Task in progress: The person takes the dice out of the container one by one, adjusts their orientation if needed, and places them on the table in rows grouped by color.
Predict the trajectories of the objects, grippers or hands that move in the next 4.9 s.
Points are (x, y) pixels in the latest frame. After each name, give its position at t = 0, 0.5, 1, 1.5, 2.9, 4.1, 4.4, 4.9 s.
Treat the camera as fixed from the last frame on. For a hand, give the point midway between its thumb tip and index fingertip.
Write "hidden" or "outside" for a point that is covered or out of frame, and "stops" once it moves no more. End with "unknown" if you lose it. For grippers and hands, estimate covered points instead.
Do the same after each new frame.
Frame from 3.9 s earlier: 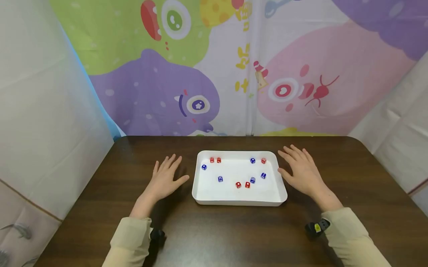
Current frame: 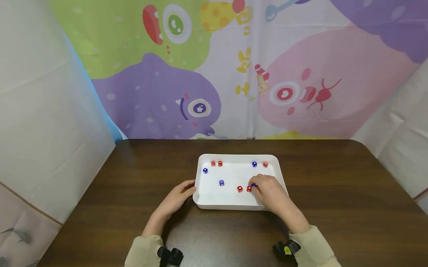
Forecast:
blue die: (254, 185) (244, 191) (233, 199) (223, 209) (201, 229) (201, 232) stops
right hand: (247, 183) (238, 188) (227, 196) (217, 206) (198, 226) (197, 229) (198, 230) (200, 226)

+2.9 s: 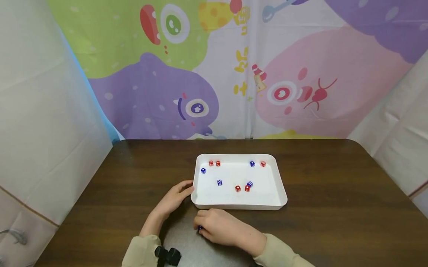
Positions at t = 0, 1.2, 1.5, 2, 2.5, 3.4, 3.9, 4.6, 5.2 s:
right hand: (197, 225) (196, 229) (196, 230) (198, 226) (207, 207) (229, 185) (238, 179) (244, 181) (246, 185)

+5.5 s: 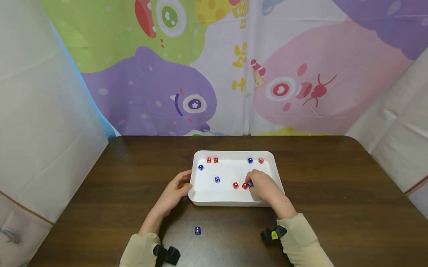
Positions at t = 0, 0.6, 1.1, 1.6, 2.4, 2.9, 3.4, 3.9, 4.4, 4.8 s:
blue die: (250, 184) (251, 183) (249, 182) (243, 183) (231, 192) (225, 198) (220, 203) (212, 219) (210, 225) (208, 228)
right hand: (245, 184) (245, 183) (243, 182) (238, 182) (226, 190) (220, 196) (216, 202) (209, 216) (207, 223) (205, 225)

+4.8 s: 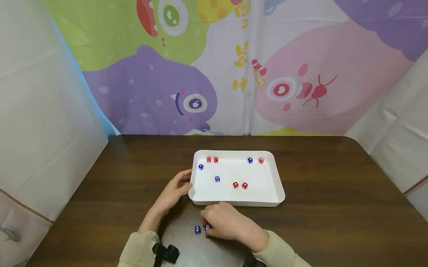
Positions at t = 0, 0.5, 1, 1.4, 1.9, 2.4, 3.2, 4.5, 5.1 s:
right hand: (205, 225) (204, 225) (204, 226) (205, 226) (206, 225) (204, 210) (212, 188) (214, 177) (214, 180)

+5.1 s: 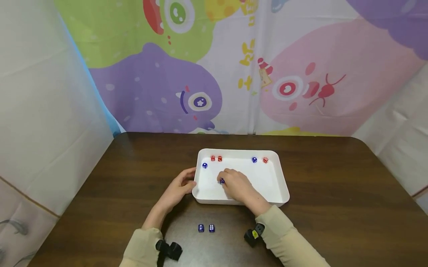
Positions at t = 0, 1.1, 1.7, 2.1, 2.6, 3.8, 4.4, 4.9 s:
blue die: (222, 181) (225, 185) (227, 191) (228, 197) (228, 205) (224, 223) stops
right hand: (218, 179) (220, 181) (221, 188) (224, 193) (223, 201) (219, 219) stops

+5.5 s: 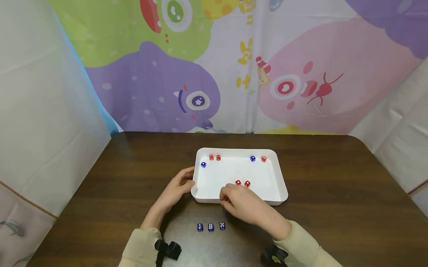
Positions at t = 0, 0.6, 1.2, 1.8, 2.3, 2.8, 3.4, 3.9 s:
blue die: (203, 165) (203, 165) (203, 165) (203, 165) (203, 165) (204, 166) (207, 171) (210, 173)
right hand: (220, 198) (216, 177) (216, 162) (212, 158) (206, 161) (202, 164) (203, 172) (208, 172)

